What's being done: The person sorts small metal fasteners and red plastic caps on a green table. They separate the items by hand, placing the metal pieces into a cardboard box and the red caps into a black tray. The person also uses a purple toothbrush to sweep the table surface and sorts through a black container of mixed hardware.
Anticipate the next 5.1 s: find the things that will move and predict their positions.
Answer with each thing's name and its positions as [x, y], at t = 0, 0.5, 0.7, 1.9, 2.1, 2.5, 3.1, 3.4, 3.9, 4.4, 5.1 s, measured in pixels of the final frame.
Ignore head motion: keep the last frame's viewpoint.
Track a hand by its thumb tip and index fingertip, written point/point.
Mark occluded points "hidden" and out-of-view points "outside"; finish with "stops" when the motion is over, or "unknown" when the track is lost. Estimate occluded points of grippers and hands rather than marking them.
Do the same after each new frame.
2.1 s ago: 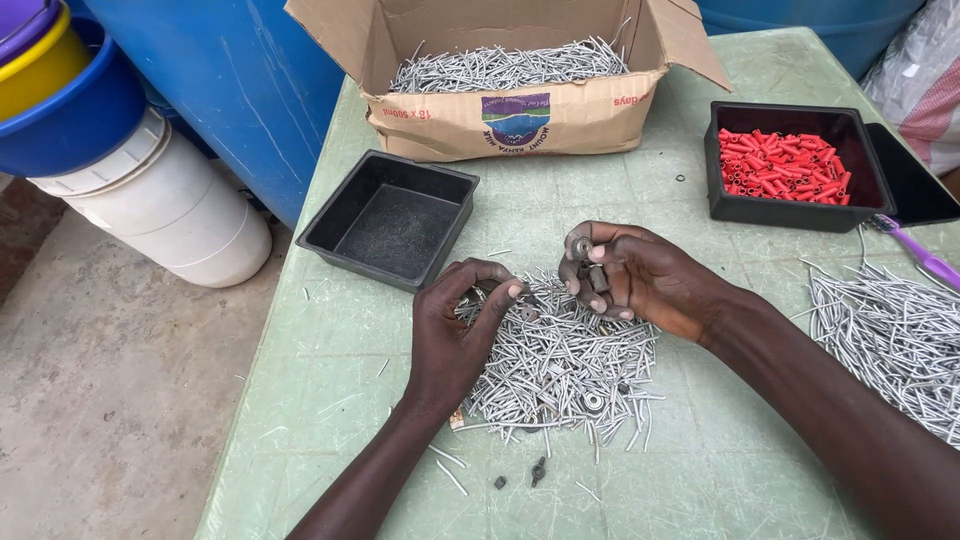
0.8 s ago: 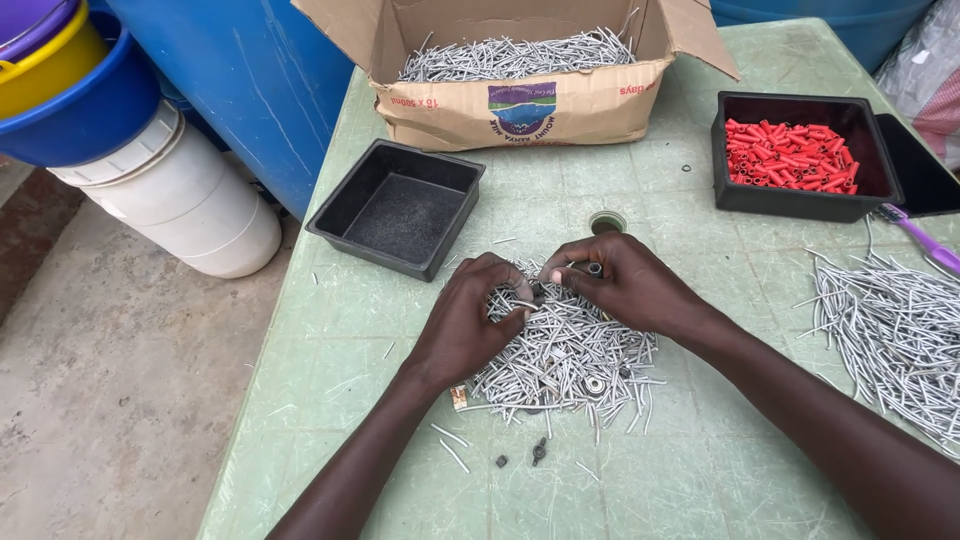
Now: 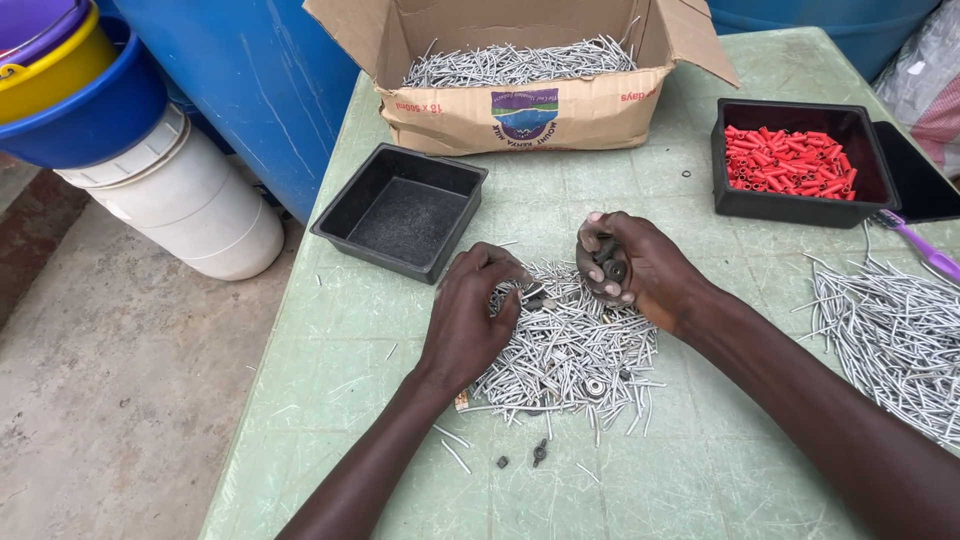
pile of grey nails: [559, 348] [559, 348] [559, 348] [559, 348] [559, 348] [559, 348] [559, 348] [559, 348] [553, 348] [565, 338] [566, 328]
handful of dark spacers and washers: [609, 262] [601, 260] [601, 262] [601, 272] [601, 273] [592, 285] [570, 284] [566, 241] [406, 207] [398, 207] [398, 207]
left hand: [519, 297]/[529, 281] [530, 274]/[532, 259] [516, 261]/[527, 231] [544, 271]/[548, 267] [542, 266]/[546, 262] [540, 262]/[549, 248] [524, 248]/[524, 216] [512, 248]/[533, 237] [542, 302]/[561, 272] [522, 295]/[547, 258] [564, 394]/[590, 323]
right hand: [584, 225]/[576, 247] [561, 271]/[551, 277] [558, 297]/[540, 295] [578, 230]/[575, 251] [574, 235]/[570, 258] [560, 253]/[553, 269] [522, 273]/[507, 252] [529, 220]/[522, 218] [417, 185]/[397, 168] [603, 222]/[580, 192] [609, 361]/[583, 332]

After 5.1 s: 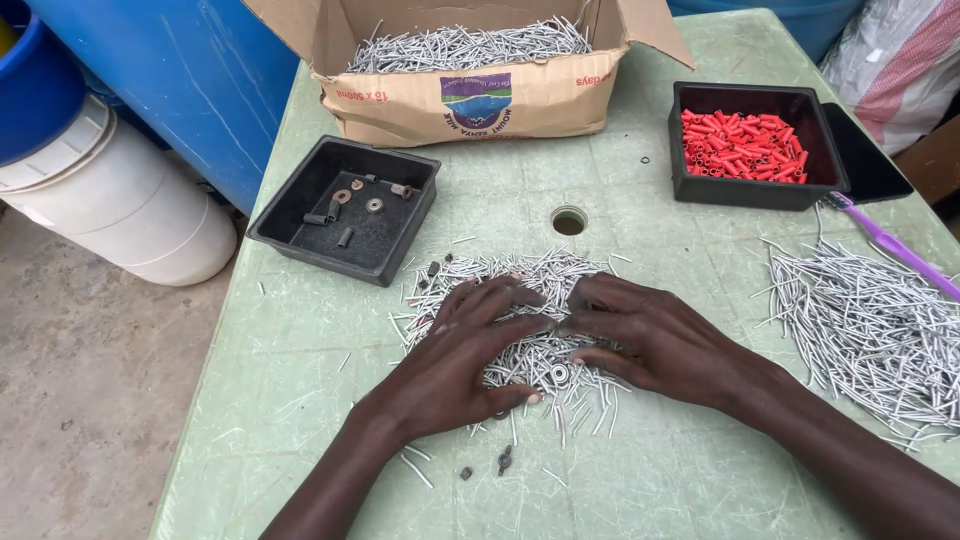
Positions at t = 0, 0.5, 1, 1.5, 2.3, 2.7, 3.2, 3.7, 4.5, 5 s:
pile of grey nails: [533, 330] [530, 330] [538, 325] [514, 337] stops
dark wing nut: [506, 459] [506, 459] [506, 459] [506, 459] [500, 402] [497, 372] hidden hidden hidden hidden
round metal washer: [558, 375] [558, 375] [535, 360] [509, 343] [460, 270] [443, 262] [451, 268] hidden hidden [365, 218]
small orange and white piece: [423, 408] [423, 408] [423, 408] [423, 408] [423, 408] [423, 408] [420, 399] [469, 289] [462, 288] [459, 287]
left hand: [532, 401]/[557, 325] [505, 343]/[536, 310] [501, 425]/[508, 408] [499, 335]/[512, 343] [441, 269]/[445, 275] [429, 265]/[445, 260] [440, 274]/[452, 275] [430, 269]/[447, 268] [359, 237]/[384, 246] [352, 236]/[354, 200]
right hand: [579, 362]/[551, 333] [564, 382]/[562, 369] [623, 300]/[595, 283] [524, 454]/[519, 439] [458, 488]/[479, 478] [437, 409]/[429, 412] [432, 390]/[407, 385] [470, 297]/[459, 291] [352, 471]/[371, 468] [423, 214]/[388, 255]

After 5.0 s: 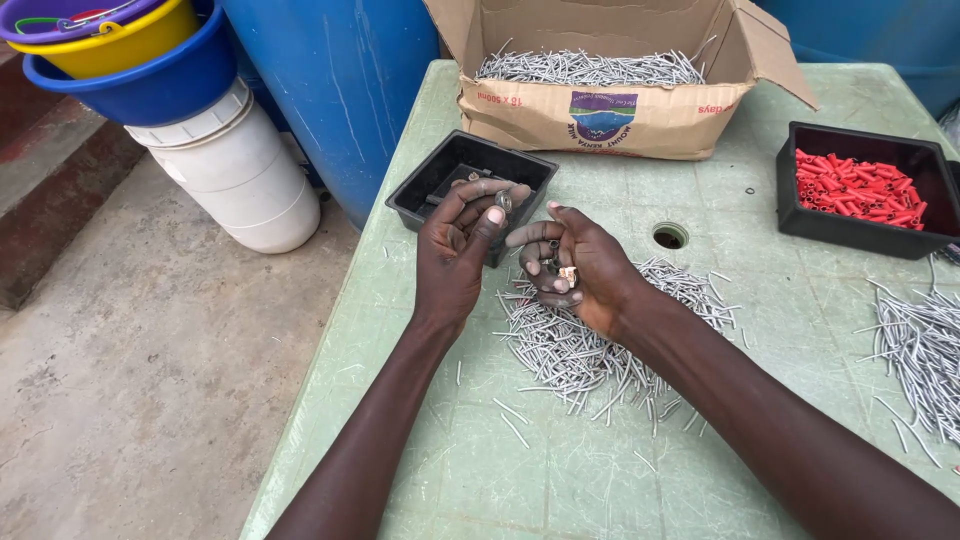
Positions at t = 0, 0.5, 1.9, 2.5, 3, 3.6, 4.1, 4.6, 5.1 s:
small orange and white piece: [567, 276] hidden [507, 196] stops
left hand: [506, 210]/[511, 180] [467, 213]/[483, 193] [541, 257]/[550, 253] [547, 204]/[548, 195] [530, 183]/[536, 179] [542, 215]/[561, 221] [577, 226]/[582, 224] [575, 221]/[582, 208] [572, 224]/[583, 217]
right hand: [551, 205]/[513, 237] [474, 173]/[474, 175] [617, 275]/[607, 270] [562, 234]/[563, 228] [539, 262]/[527, 262] [587, 226]/[577, 212] [592, 222]/[580, 212] [589, 228]/[579, 212] [614, 192]/[594, 197]

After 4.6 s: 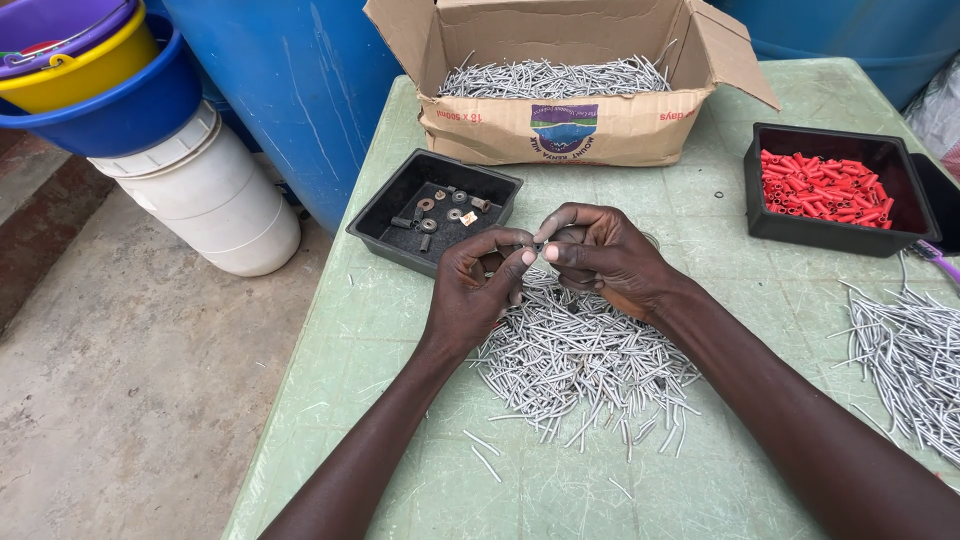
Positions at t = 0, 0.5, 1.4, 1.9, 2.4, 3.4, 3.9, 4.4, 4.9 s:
left hand: [529, 250]/[535, 235] [527, 252]/[539, 244] [538, 314]/[557, 298] [542, 303]/[555, 294] [545, 296]/[551, 294] [556, 302]/[567, 301] [577, 322]/[594, 317] [579, 322]/[594, 316] [591, 331]/[614, 323]
right hand: [546, 255]/[535, 238] [569, 216]/[550, 221] [618, 240]/[603, 239] [623, 252]/[615, 255] [617, 281]/[617, 288] [706, 298]/[678, 297] [684, 326]/[654, 305] [704, 337]/[675, 319] [663, 342]/[634, 324]

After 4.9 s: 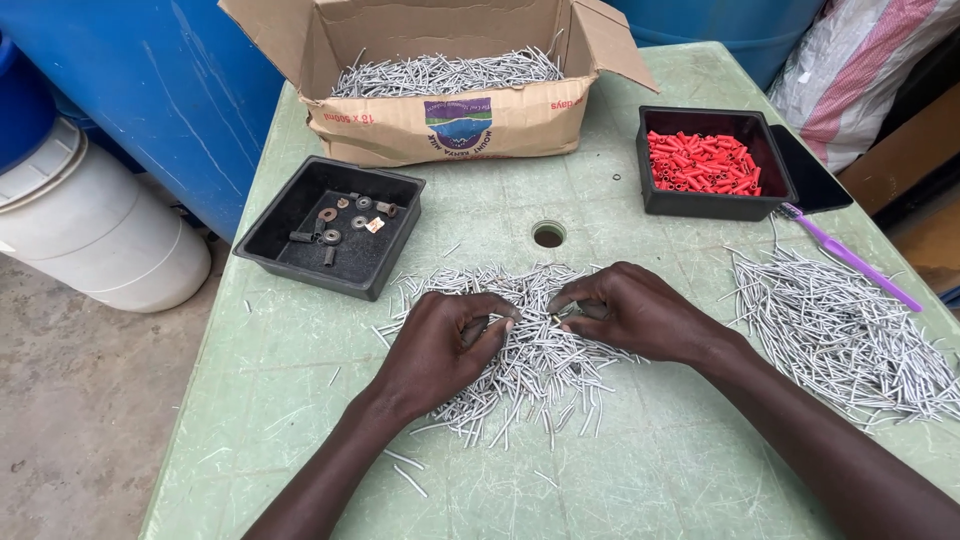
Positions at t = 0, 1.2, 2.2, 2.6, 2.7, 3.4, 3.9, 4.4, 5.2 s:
handful of small dark fasteners: hidden [603, 291] [617, 296] [622, 298] [615, 294] hidden hidden hidden [682, 278]
left hand: [498, 325]/[520, 313] [528, 309]/[544, 312] [470, 289]/[490, 295] [463, 282]/[473, 294] [458, 280]/[465, 296] [550, 330]/[576, 323] [549, 344]/[576, 335] [549, 350]/[577, 331] [578, 291]/[592, 284]
right hand: [571, 325]/[543, 311] [544, 307]/[533, 309] [574, 362]/[600, 371] [593, 284]/[593, 292] [605, 263]/[600, 277] [633, 325]/[605, 324] [630, 308]/[608, 304] [609, 316]/[586, 287] [664, 240]/[661, 264]

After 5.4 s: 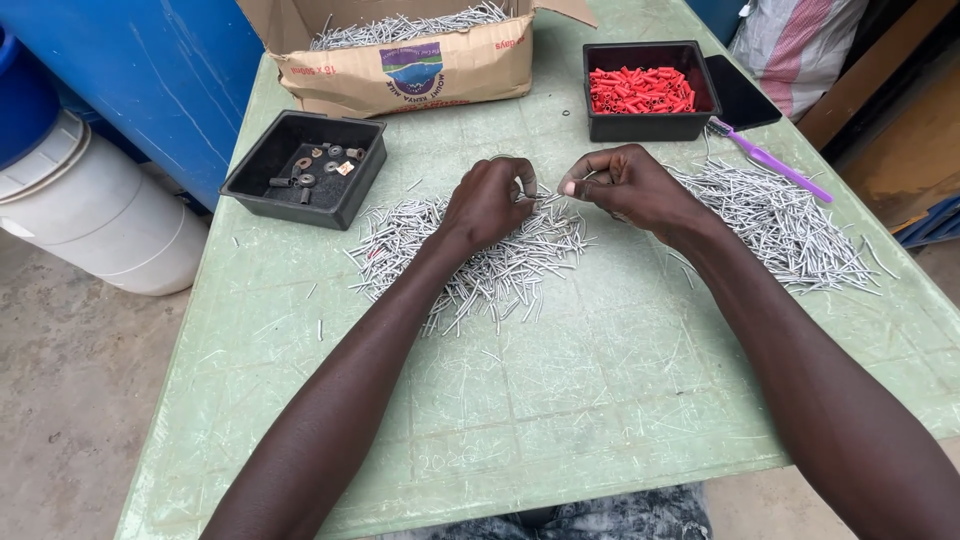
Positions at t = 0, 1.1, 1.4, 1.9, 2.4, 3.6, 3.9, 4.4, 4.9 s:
handful of small dark fasteners: [580, 187] [487, 232] [407, 212] [300, 185] stops
left hand: [531, 208]/[533, 199] [422, 133]/[469, 127] [420, 113]/[426, 85] [199, 177]/[199, 146] [352, 236]/[380, 205] [350, 254]/[355, 248] [359, 251]/[370, 233] [370, 248]/[379, 229] [403, 261]/[409, 256]
right hand: [568, 192]/[567, 196] [469, 171]/[461, 209] [383, 145]/[395, 177] [303, 166]/[287, 166] [396, 289]/[379, 239] [428, 240]/[422, 242] [441, 252]/[442, 259] [437, 267]/[447, 270] [441, 265]/[437, 262]

